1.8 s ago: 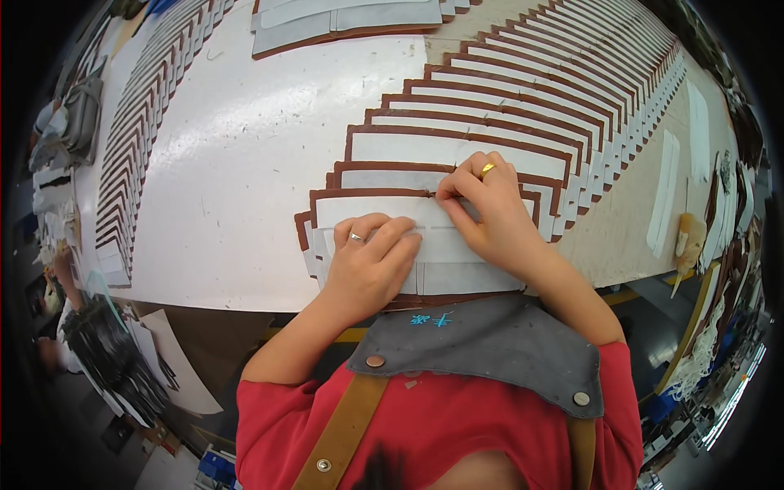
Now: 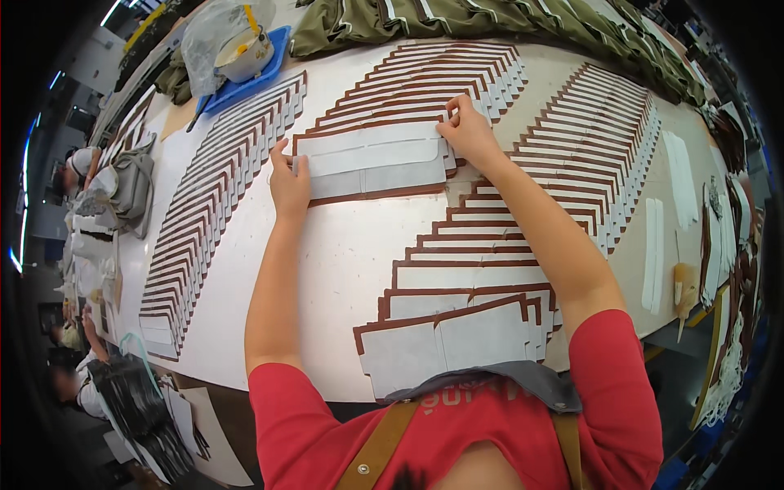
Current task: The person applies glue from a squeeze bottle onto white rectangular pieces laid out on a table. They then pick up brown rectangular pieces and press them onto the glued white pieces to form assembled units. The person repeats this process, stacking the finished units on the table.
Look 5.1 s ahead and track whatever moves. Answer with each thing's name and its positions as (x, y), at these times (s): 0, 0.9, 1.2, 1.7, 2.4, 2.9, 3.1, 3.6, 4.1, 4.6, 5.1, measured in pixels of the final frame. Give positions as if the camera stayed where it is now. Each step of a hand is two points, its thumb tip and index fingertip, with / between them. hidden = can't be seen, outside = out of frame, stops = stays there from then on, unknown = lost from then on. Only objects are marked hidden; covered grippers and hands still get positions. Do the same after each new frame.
white slotted strip: (653, 255) (653, 255) (651, 257) (649, 260) (497, 307) (441, 338) (446, 345) (442, 340) stops
left hand: (302, 159)/(285, 142) (420, 170)/(408, 135) (396, 144)/(389, 125) (380, 202)/(379, 182) (417, 309)/(415, 292) (377, 366)/(353, 368) (385, 374)/(365, 375) (387, 369)/(381, 350) (389, 369)/(381, 346) (379, 367)/(373, 345) (374, 360)/(373, 346)
right hand: (440, 125)/(449, 110) (460, 126)/(459, 113) (641, 198)/(642, 197) (654, 195)/(653, 191) (586, 250)/(578, 234) (531, 330)/(550, 297) (528, 341)/(541, 313) (522, 340)/(515, 324) (523, 339)/(515, 321) (518, 342)/(510, 320) (535, 309)/(530, 293)

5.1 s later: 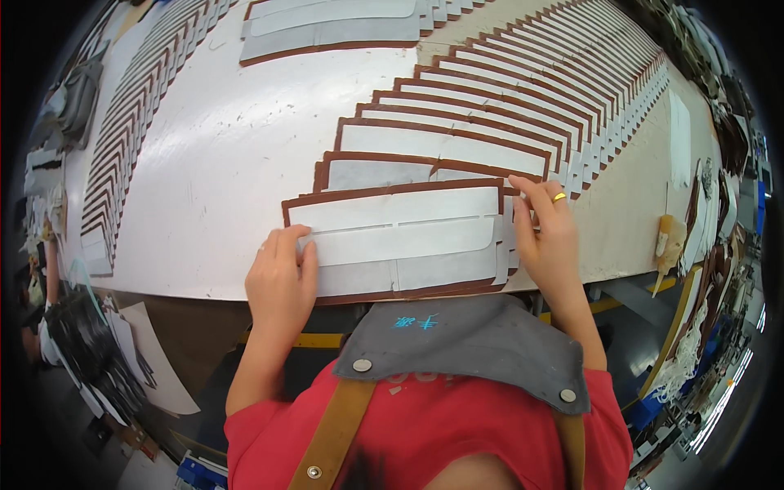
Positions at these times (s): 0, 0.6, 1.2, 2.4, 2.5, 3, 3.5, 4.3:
brown-edged panel: (396, 243) (396, 243) (396, 243) (396, 243) (396, 243) (392, 246) (318, 120) (314, 27)
white slotted strip: (396, 225) (397, 224) (397, 224) (397, 224) (397, 224) (389, 228) (319, 102) (314, 11)
left hand: (308, 250)/(307, 232) (377, 252)/(380, 241) (374, 254)/(391, 232) (343, 256)/(350, 228) (344, 255)/(348, 229) (297, 231)/(266, 201) (227, 124)/(211, 101) (243, 36)/(225, 19)
right hand: (513, 205)/(509, 184) (419, 197)/(415, 188) (418, 199)/(415, 193) (483, 197)/(475, 185) (436, 201)/(431, 188) (416, 201)/(418, 195) (437, 97)/(438, 83) (410, 9)/outside

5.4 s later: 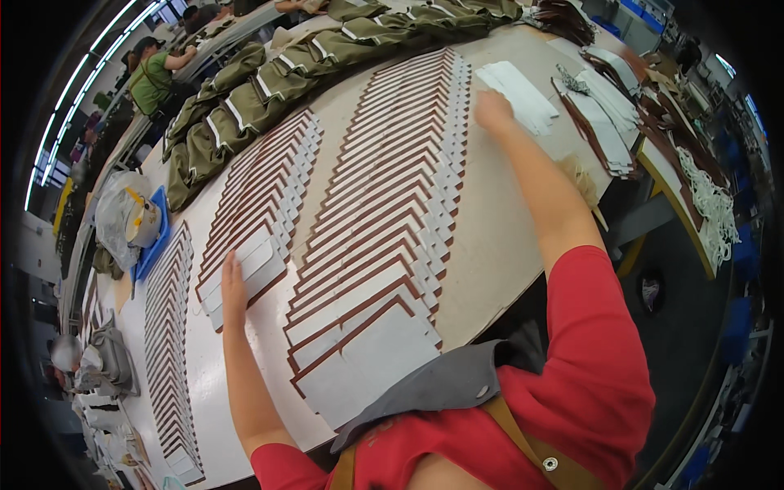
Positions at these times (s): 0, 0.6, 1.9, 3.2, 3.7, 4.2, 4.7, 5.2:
white slotted strip: (511, 98) (505, 99) (430, 241) stops
white slotted strip: (517, 97) (510, 95) (476, 218) stops
white slotted strip: hidden hidden (515, 97) (507, 92) (521, 90) (498, 166) (504, 195) (504, 195)
glue squeeze bottle: (579, 181) (579, 181) (579, 181) (579, 181) (579, 181) (579, 181) (566, 175) (544, 142)
left hand: (238, 263)/(235, 252) (291, 240)/(286, 228) (425, 245)/(409, 226) (410, 258)/(398, 231) (430, 247)/(421, 229) (465, 236)/(465, 216) (492, 234)/(491, 213) (408, 242)/(408, 230)
right hand: (481, 105)/(480, 103) (509, 108)/(519, 98) (484, 214)/(477, 207) (521, 108)/(527, 99) (535, 96)/(535, 94) (520, 177)/(512, 164) (564, 160)/(575, 147) (559, 130)/(539, 137)

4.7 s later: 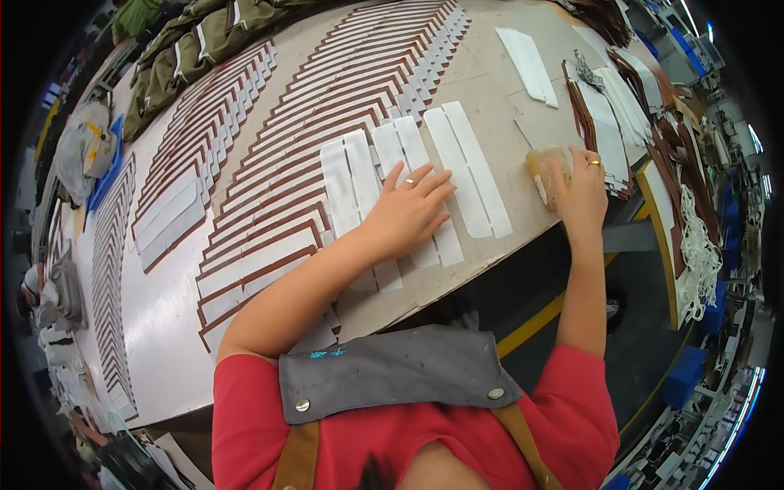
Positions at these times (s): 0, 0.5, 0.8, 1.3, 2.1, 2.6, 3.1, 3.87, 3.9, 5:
glue squeeze bottle: (551, 175) (530, 129) (405, 92) (375, 87) (397, 173) (417, 128) (389, 87) (405, 213) (404, 219) (396, 93)
left hand: (441, 216)/(448, 191) (341, 203)/(343, 190) stops
right hand: (556, 157)/(574, 147) (560, 121)/(534, 121) (439, 70)/(431, 72) (396, 72)/(401, 74) (413, 164)/(427, 153) (468, 108)/(443, 115) (406, 69)/(408, 76) (419, 237)/(433, 177) (418, 254)/(433, 181) (410, 78)/(418, 77)

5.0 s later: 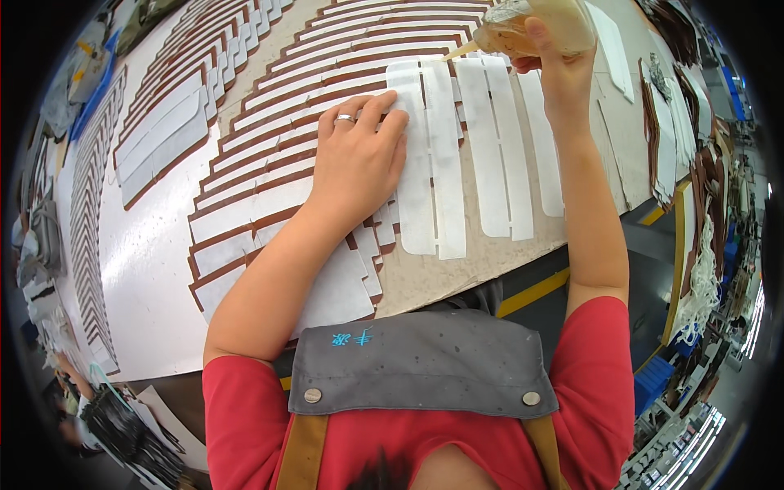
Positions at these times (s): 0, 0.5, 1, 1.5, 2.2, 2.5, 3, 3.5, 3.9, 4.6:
glue squeeze bottle: (534, 27) (543, 83) (539, 171) (579, 52) (571, 81) (577, 132) (600, 74) (565, 42) (576, 91) (611, 212)
left hand: (397, 138)/(401, 121) (390, 138)/(404, 116) (392, 137)/(402, 116) (408, 147)/(414, 123) (460, 203)/(474, 182) (459, 201)/(474, 181) (460, 196)/(472, 181) unknown
right hand: (529, 16)/(529, 17) (550, 75)/(541, 68) (538, 180)/(541, 147) (592, 46)/(576, 43) (580, 76)/(566, 72) (581, 133)/(578, 115) (618, 72)/(596, 62) (571, 26)/(559, 28) (586, 89)/(574, 82) (577, 259)/(626, 173)

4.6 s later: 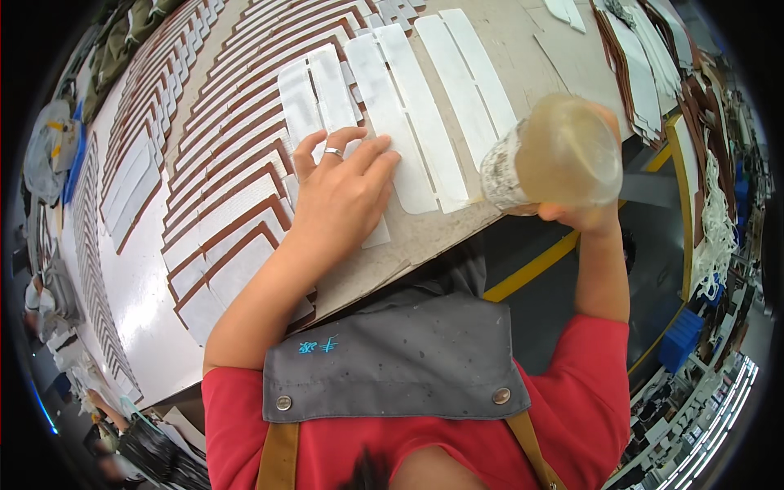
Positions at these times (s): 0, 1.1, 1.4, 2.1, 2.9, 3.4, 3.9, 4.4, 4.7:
glue squeeze bottle: (554, 156) outside (514, 35) (574, 66) outside (558, 57) (583, 24) outside (545, 17)
left hand: (380, 176)/(389, 161) (381, 180)/(392, 164) (380, 179)/(392, 161) (379, 175)/(386, 159) (446, 159)/(456, 138) (444, 155)/(455, 134) stops
right hand: (521, 222)/(565, 102) outside (515, 30)/(516, 27) (610, 71)/(565, 50) outside (562, 55)/(558, 40) (602, 24)/(583, 14) outside (550, 13)/(544, 11)

